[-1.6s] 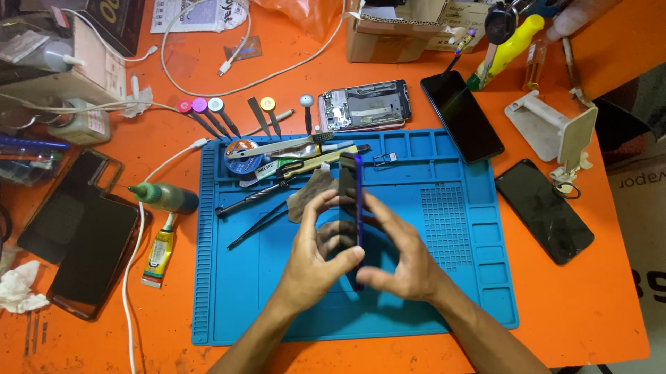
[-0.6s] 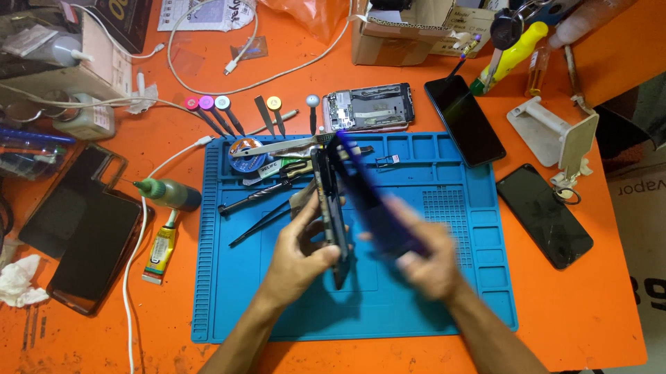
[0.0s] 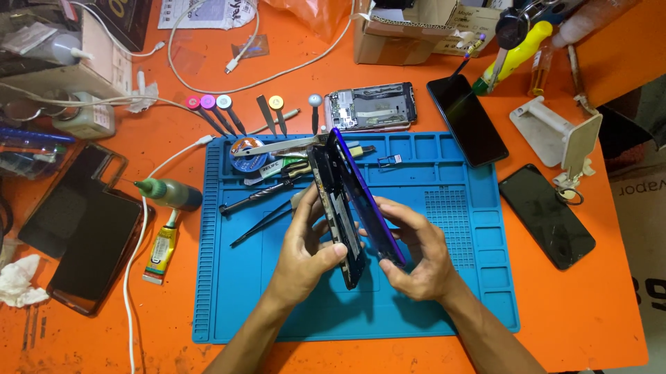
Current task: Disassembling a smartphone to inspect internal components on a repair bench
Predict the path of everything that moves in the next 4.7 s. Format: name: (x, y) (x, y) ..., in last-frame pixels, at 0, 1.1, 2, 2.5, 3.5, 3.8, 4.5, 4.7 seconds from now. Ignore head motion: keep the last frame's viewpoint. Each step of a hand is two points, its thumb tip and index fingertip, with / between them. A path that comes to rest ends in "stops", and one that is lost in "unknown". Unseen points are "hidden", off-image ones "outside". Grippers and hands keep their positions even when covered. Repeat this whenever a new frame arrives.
opened black smartphone body: (335, 215) (313, 207) (318, 205) (333, 210) (386, 223) (378, 217) (354, 203) (357, 210)
blue phone back cover: (366, 203) (365, 218) (414, 213) (427, 204) (480, 205) (487, 211) stops
left hand: (345, 247)/(322, 174) (322, 224)/(321, 197) (332, 220)/(330, 190) (345, 227)/(342, 193) (393, 246)/(388, 204) (384, 240)/(385, 200) (347, 200)/(360, 183) (344, 208)/(356, 184)
right hand: (375, 262)/(380, 207) (387, 223)/(391, 199) (422, 241)/(398, 185) (434, 235)/(412, 185) (461, 230)/(471, 185) (428, 222)/(436, 182) (359, 223)/(366, 185) (365, 219)/(376, 170)

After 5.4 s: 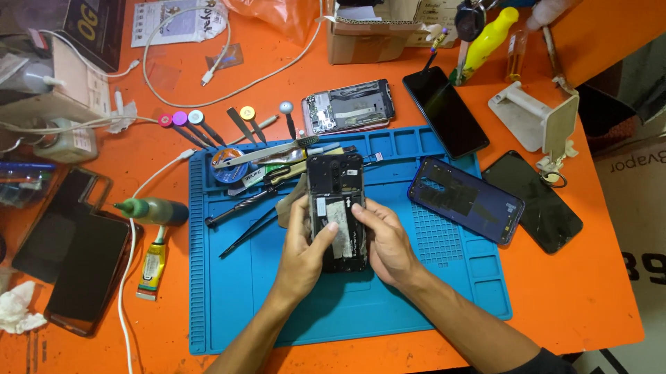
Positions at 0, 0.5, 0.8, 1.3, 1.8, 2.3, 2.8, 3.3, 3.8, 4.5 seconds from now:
opened black smartphone body: (337, 213) (345, 206) (346, 206) (347, 207) (347, 208) (345, 209) (343, 212) (346, 204) (351, 205) (358, 246)
left hand: (335, 223)/(325, 194) (338, 227)/(327, 184) (322, 231)/(325, 191) (318, 230)/(325, 190) (319, 231)/(326, 187) (325, 224)/(327, 192) (328, 223)/(327, 185) (332, 223)/(325, 185) (328, 226)/(331, 196) (319, 227)/(332, 202)
right hand: (352, 206)/(336, 201) (357, 201)/(346, 191) (359, 200)/(349, 189) (357, 200)/(347, 187) (361, 197)/(353, 196) (361, 202)/(343, 199) (355, 203)/(342, 204) (368, 196)/(351, 195) (366, 196)/(355, 184) (349, 241)/(340, 213)

